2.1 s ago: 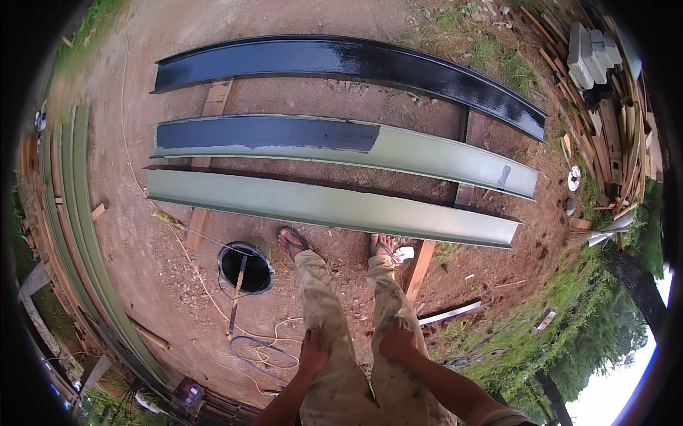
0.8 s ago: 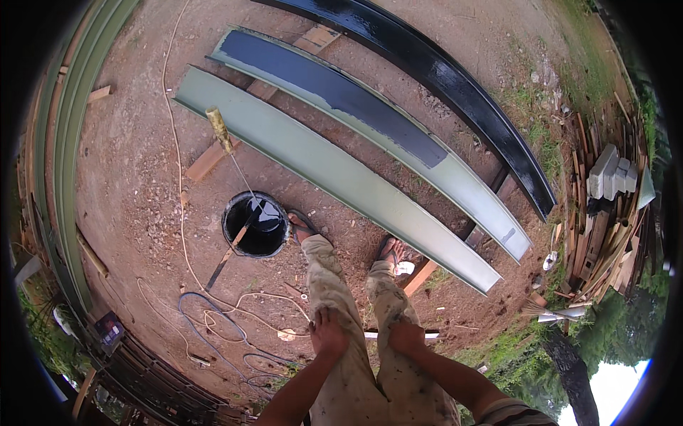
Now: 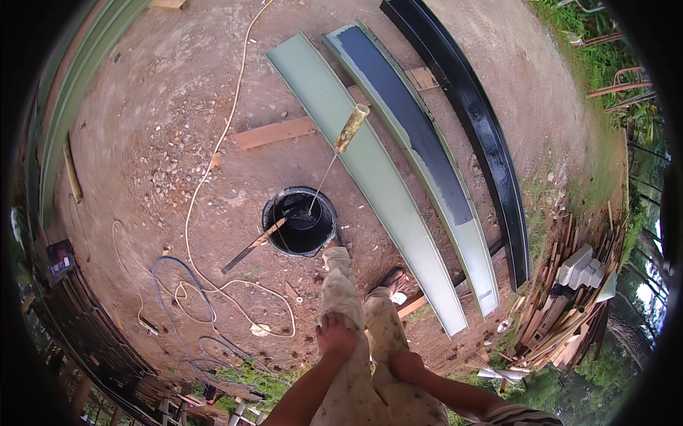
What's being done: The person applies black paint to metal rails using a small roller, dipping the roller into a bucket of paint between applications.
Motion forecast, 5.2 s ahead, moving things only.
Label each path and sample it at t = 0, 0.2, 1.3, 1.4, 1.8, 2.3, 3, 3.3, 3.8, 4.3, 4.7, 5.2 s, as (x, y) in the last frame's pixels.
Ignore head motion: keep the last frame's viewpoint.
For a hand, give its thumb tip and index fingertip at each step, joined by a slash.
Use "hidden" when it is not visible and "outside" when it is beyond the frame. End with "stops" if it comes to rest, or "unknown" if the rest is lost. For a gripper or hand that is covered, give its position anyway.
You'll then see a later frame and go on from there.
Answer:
long-handled paint roller: (332, 163) (332, 163) (324, 245) (321, 246) (331, 249) (336, 255) (328, 260) (333, 263) (346, 260) stops
left hand: (351, 331)/(338, 314) (345, 328)/(332, 311) (361, 328)/(345, 316) (362, 329)/(346, 317) (363, 327)/(348, 316) (368, 331)/(355, 323) stops
right hand: (391, 366)/(395, 364) (390, 365)/(393, 363) (361, 292)/(363, 274) (357, 291)/(359, 274) (375, 294)/(372, 273) (368, 293)/(367, 273) (369, 298)/(361, 279) (372, 305)/(370, 282) (394, 313)/(390, 289) (395, 308)/(389, 287) (389, 309)/(382, 291) (392, 312)/(391, 289)

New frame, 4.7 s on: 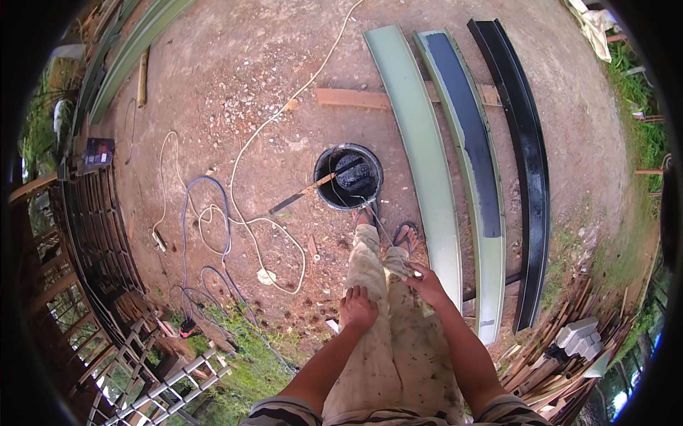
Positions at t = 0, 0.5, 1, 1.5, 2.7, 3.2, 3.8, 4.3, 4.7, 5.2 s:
long-handled paint roller: (378, 219) (378, 221) (384, 221) (386, 226) (430, 205) (434, 194) (443, 217) (421, 105) (399, 65) (440, 165)
left hand: (372, 302)/(364, 291) (372, 303)/(365, 293) (373, 304)/(364, 293) (371, 303)/(364, 293) (359, 294)/(353, 284) (352, 293)/(347, 284) (351, 292)/(346, 283) (353, 290)/(347, 280) (356, 290)/(350, 281) (360, 290)/(354, 280)
right hand: (402, 278)/(401, 262) (402, 286)/(408, 266) (417, 290)/(419, 267) (428, 292)/(426, 270) (434, 279)/(432, 268) (444, 267)/(455, 244) (455, 290)/(467, 274) (438, 170)/(448, 166) (422, 120)/(435, 119) (451, 228)/(462, 221)

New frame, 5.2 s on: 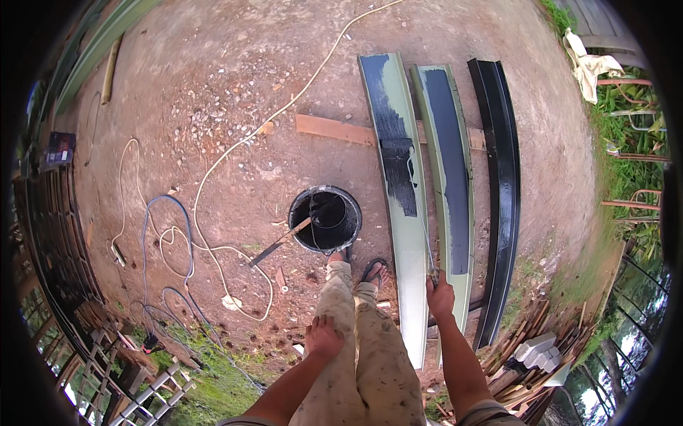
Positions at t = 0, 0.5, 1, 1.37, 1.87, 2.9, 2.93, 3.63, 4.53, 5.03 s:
long-handled paint roller: (423, 213) (401, 102) (415, 145) (414, 141) (406, 109) (409, 215) (410, 205) (408, 348) (409, 363) (407, 328)
left hand: (338, 332)/(330, 321) (333, 332)/(326, 319) (331, 330)/(325, 318) (331, 330)/(324, 317) (331, 329)/(324, 317) (323, 330)/(318, 319) (323, 330)/(318, 319) (319, 334)/(314, 322) (327, 344)/(322, 333) (325, 343)/(321, 330)
right hand: (428, 276)/(438, 269) (413, 162)/(426, 162) (425, 213)/(436, 210) (420, 211)/(430, 208) (417, 178)/(430, 178) (416, 287)/(426, 282) (416, 281)/(427, 275) (403, 394)/(410, 390) (403, 403)/(410, 401) (406, 374)/(414, 369)

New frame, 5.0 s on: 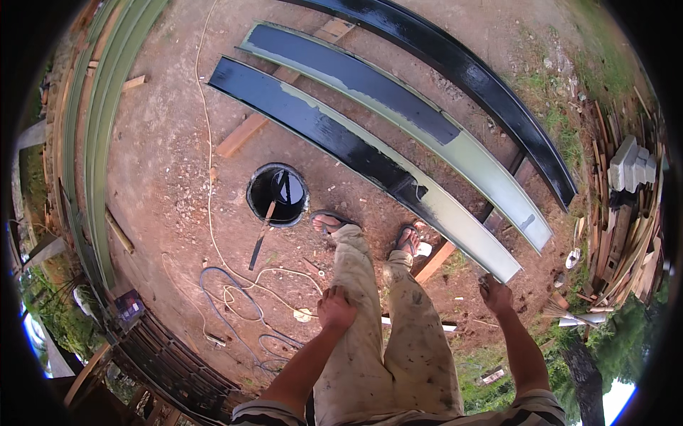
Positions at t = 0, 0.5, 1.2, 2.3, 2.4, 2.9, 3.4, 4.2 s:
long-handled paint roller: (445, 234) (410, 205) (387, 219) (287, 137) (311, 157) (243, 102) (243, 101) (329, 159)
left hand: (349, 300)/(341, 290) (346, 298)/(337, 288) (339, 302)/(332, 288) (329, 279)/(323, 264) (327, 275)/(322, 261) (322, 276)/(317, 257) (324, 279)/(320, 260) (342, 292)/(333, 276)
right hand: (479, 287)/(486, 276) (460, 273)/(467, 261) (439, 273)/(439, 256) (341, 182)/(341, 162) (370, 207)/(371, 184) (298, 139)/(297, 128) (289, 139)/(294, 127) (363, 202)/(371, 213)

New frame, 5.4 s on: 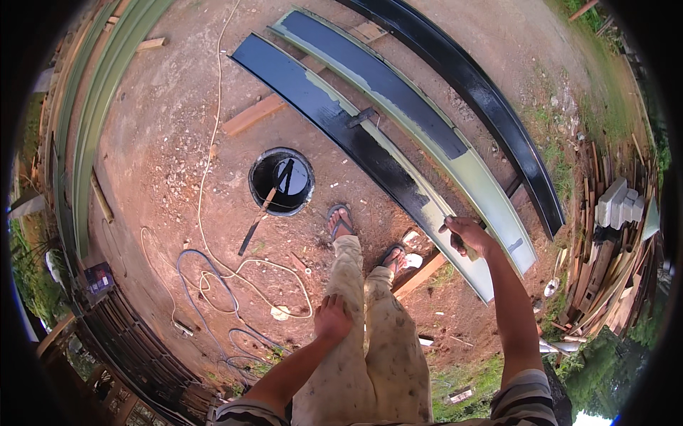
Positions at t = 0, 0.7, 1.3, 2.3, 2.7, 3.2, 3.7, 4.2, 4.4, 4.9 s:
long-handled paint roller: (409, 168) (267, 50) (299, 62) (362, 118) (459, 222) (442, 217) (469, 245) (440, 203) (457, 231) (401, 166)
left hand: (347, 312)/(340, 298) (346, 298)/(338, 283) (350, 297)/(342, 283) (348, 301)/(340, 288) (366, 310)/(356, 298) (376, 321)/(367, 310) (372, 326)/(362, 314) (366, 322)/(357, 310) (364, 319)/(355, 307) (346, 311)/(337, 297)
right hand: (447, 218)/(442, 235) (303, 62)/(306, 84) (335, 89)/(345, 106) (408, 159)/(410, 178) (490, 272)/(489, 286) (473, 271)/(471, 284) (496, 288)/(500, 291) (475, 251)/(483, 246) (483, 274)/(488, 269) (439, 214)/(449, 215)

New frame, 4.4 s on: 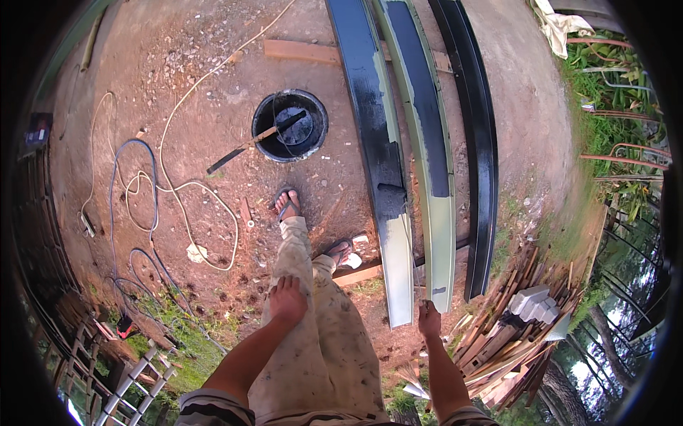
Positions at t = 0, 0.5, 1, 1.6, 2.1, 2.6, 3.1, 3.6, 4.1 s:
long-handled paint roller: (413, 253) (403, 177) (391, 101) (362, 24) (384, 76) (413, 256) (405, 245) (406, 247) (403, 267)
left hand: (301, 296)/(296, 279) (290, 280)/(284, 262) (285, 272)/(279, 255) (285, 270)/(278, 254) (286, 274)/(279, 257) (305, 289)/(297, 271) (308, 316)/(301, 301) stops
right hand: (421, 299)/(424, 297) (416, 231)/(420, 237) (408, 159)/(414, 168) (378, 59)/(385, 73) (401, 125)/(411, 133) (421, 307)/(426, 308) (390, 303)/(395, 305) (386, 298)/(389, 301) (385, 315)/(388, 318)

